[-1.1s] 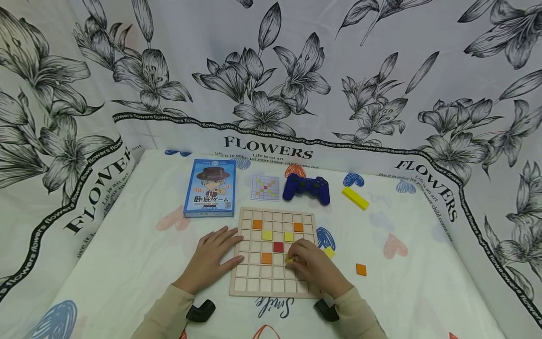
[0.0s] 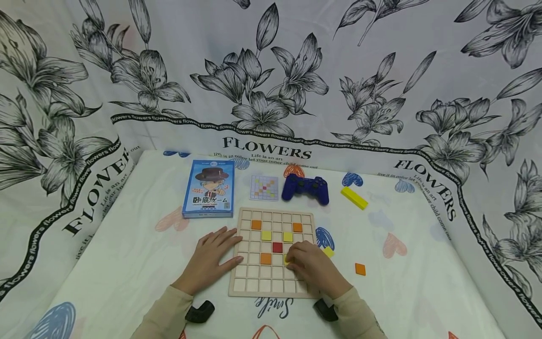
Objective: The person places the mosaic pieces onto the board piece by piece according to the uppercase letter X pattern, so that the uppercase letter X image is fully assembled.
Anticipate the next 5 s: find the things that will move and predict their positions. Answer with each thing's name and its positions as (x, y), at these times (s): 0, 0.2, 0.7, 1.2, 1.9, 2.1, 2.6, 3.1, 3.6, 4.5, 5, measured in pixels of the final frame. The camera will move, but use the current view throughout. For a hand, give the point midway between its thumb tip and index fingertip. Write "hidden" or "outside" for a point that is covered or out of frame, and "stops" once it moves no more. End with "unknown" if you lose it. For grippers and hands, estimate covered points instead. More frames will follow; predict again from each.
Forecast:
orange square mosaic tile: (360, 269) (360, 269) (360, 269) (361, 269) (330, 251) (306, 251) (263, 269) (253, 271) stops
right hand: (280, 266) (289, 264) (343, 269) (354, 272) (326, 261) (303, 260) (259, 275) (248, 276) (246, 276) (308, 248) (322, 255)

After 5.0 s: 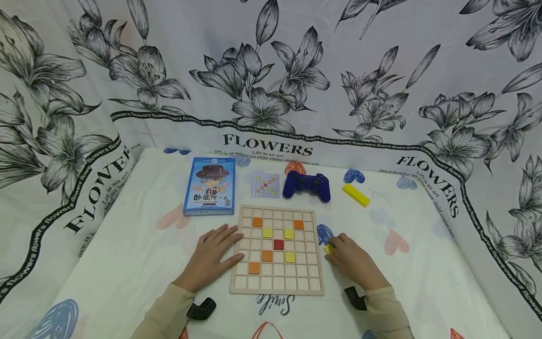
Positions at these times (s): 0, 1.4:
yellow square mosaic tile: (329, 249) (301, 270)
right hand: (324, 252) (295, 274)

